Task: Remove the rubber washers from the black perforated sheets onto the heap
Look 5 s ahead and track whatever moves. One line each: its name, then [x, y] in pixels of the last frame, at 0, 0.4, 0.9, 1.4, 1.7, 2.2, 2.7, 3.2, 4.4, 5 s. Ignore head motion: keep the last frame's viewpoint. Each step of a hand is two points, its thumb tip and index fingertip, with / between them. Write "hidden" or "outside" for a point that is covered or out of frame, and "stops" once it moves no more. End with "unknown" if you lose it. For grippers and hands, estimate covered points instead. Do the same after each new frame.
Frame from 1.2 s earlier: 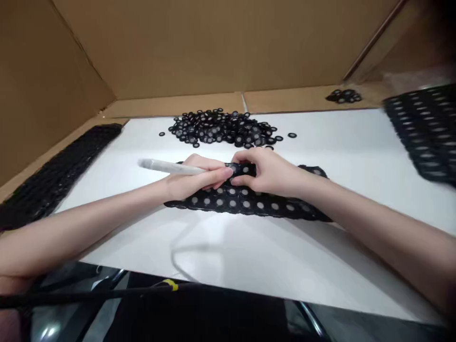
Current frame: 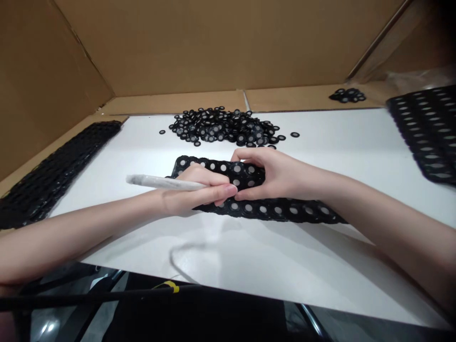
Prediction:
white pen-shaped tool: [171, 183] [177, 190] [163, 195] [166, 198] [169, 197] [175, 150] [185, 158] [167, 157] [159, 167] [171, 185]
black perforated rubber sheet: [255, 197] [256, 197] [259, 200] [260, 202] [260, 202] [262, 192] [263, 192] [262, 192] [260, 196] [261, 198]
left hand: [235, 189]/[215, 208] [239, 195]/[210, 211] [235, 198]/[210, 219] [239, 202]/[208, 222] [240, 213]/[206, 226] [230, 153]/[211, 174] [232, 160]/[213, 178] [228, 157]/[207, 179] [229, 168]/[205, 191] [235, 186]/[212, 206]
right hand: [237, 196]/[236, 174] [238, 195]/[235, 176] [238, 209]/[231, 178] [238, 209]/[234, 183] [237, 209]/[227, 181] [236, 169]/[237, 166] [236, 168]/[237, 167] [235, 179]/[237, 167] [237, 195]/[235, 167] [238, 195]/[233, 169]

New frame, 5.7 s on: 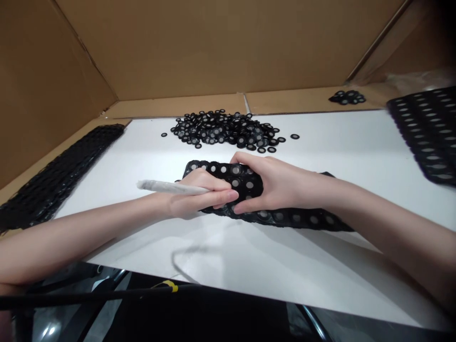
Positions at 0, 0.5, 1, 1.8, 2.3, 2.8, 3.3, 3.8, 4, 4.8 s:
white pen-shaped tool: [178, 188] [170, 191] [176, 188] [179, 157] [181, 162] [163, 161] [173, 171] [177, 177] [174, 181] [169, 185]
black perforated rubber sheet: [264, 201] [269, 208] [270, 209] [272, 195] [273, 195] [272, 196] [271, 196] [271, 196] [271, 196] [277, 205]
left hand: [237, 193]/[212, 211] [237, 200]/[211, 219] [241, 210]/[206, 219] [230, 159]/[211, 177] [229, 160]/[209, 178] [222, 160]/[201, 182] [229, 171]/[208, 190] [230, 183]/[205, 199] [228, 181]/[205, 197] [232, 191]/[206, 210]
right hand: [235, 208]/[234, 177] [236, 210]/[231, 182] [237, 210]/[231, 185] [231, 169]/[231, 169] [232, 169]/[231, 170] [228, 181]/[232, 172] [226, 185]/[235, 168] [229, 183]/[234, 171] [230, 184]/[234, 169] [235, 203]/[227, 173]

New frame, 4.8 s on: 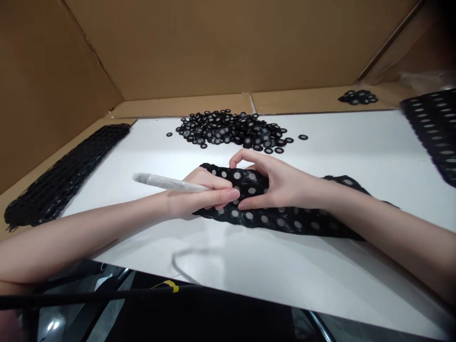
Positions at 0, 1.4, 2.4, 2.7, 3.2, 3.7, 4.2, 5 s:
white pen-shaped tool: [175, 185] [174, 194] [169, 151] [183, 157] [189, 161] [187, 157] [180, 166] [180, 171]
black perforated rubber sheet: [285, 207] [296, 216] [289, 201] [293, 199] stops
left hand: [239, 192]/[212, 211] [242, 202]/[214, 222] [226, 153]/[205, 176] [235, 157]/[215, 176] [235, 161]/[213, 177] [233, 162]/[212, 178] [234, 169]/[214, 188] [233, 174]/[211, 190]
right hand: [241, 204]/[233, 173] [242, 210]/[234, 176] [240, 186]/[239, 170] [235, 169]/[237, 170] [237, 168]/[243, 171] [235, 170]/[238, 172] [232, 177]/[235, 174] [230, 189]/[240, 176]

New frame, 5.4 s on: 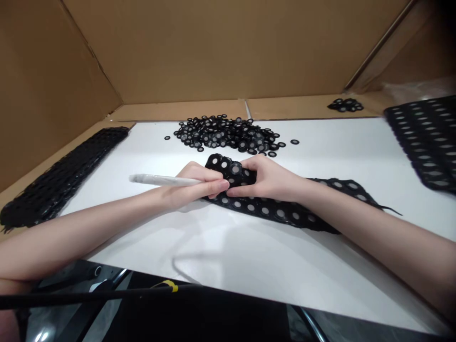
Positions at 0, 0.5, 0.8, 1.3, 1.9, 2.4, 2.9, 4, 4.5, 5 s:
white pen-shaped tool: [171, 181] [177, 178] [178, 172] [169, 187] [170, 188] [173, 181] [155, 154] [165, 158] [164, 163] [170, 162]
left hand: [228, 183]/[207, 201] [232, 183]/[206, 197] [233, 187]/[202, 194] [227, 180]/[208, 199] [232, 195]/[205, 209] [231, 206]/[200, 209] [209, 152]/[193, 174] [212, 158]/[196, 176] [215, 166]/[196, 184] [219, 173]/[193, 183]
right hand: [228, 195]/[239, 189] [230, 195]/[238, 189] [230, 195]/[240, 190] [226, 207]/[241, 194] [229, 207]/[243, 199] [229, 209]/[239, 199] [218, 167]/[223, 169] [215, 174]/[223, 174] [216, 176]/[227, 174] [217, 178]/[228, 175]

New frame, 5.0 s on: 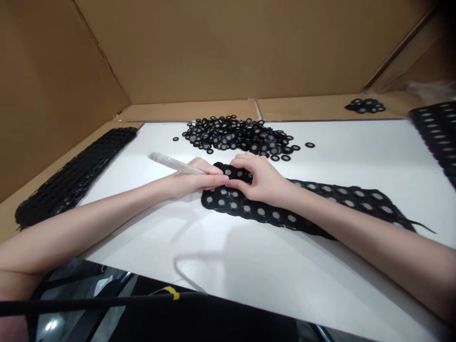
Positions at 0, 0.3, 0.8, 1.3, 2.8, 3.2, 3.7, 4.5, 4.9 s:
white pen-shaped tool: [180, 166] [170, 168] [171, 182] [172, 180] [167, 182] [171, 168] [162, 159] [170, 165] [158, 163]
black perforated rubber sheet: [301, 208] [300, 213] [299, 213] [298, 214] [299, 218] [298, 218] [294, 210] stops
left hand: [230, 179]/[203, 188] [221, 169]/[201, 188] [225, 186]/[203, 202] [227, 193]/[199, 203] [225, 198]/[194, 208] [219, 197]/[187, 206] [210, 162]/[193, 179] [215, 174]/[192, 186] [208, 168]/[187, 185]
right hand: [227, 182]/[239, 179] [222, 194]/[233, 180] [224, 198]/[235, 180] [222, 199]/[235, 184] [224, 208]/[225, 188] [223, 208]/[220, 184] [214, 172]/[217, 174] [217, 175]/[221, 176] [210, 184]/[220, 179]

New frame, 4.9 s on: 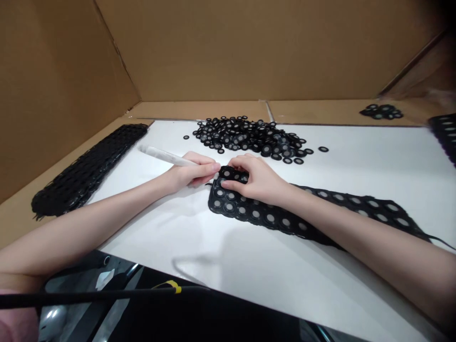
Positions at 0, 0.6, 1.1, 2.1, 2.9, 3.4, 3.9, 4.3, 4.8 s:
white pen-shaped tool: [173, 159] [178, 164] [170, 177] [174, 162] [167, 172] [173, 167] [177, 164] [160, 146] hidden
black perforated rubber sheet: [310, 214] [309, 214] [312, 217] [314, 218] [316, 219] [315, 219] [320, 218] stops
left hand: [222, 166]/[200, 182] [227, 180]/[200, 187] [223, 174]/[205, 191] [223, 189]/[193, 191] [223, 175]/[201, 192] [225, 184]/[196, 194] [223, 191]/[193, 195] [177, 131]/[176, 128] [194, 137]/[204, 134]
right hand: [221, 182]/[232, 179] [223, 183]/[231, 181] [219, 194]/[231, 187] [222, 196]/[237, 191] [221, 195]/[244, 187] [222, 197]/[239, 190] [223, 197]/[241, 191] [217, 200]/[233, 190] [228, 166]/[231, 173]

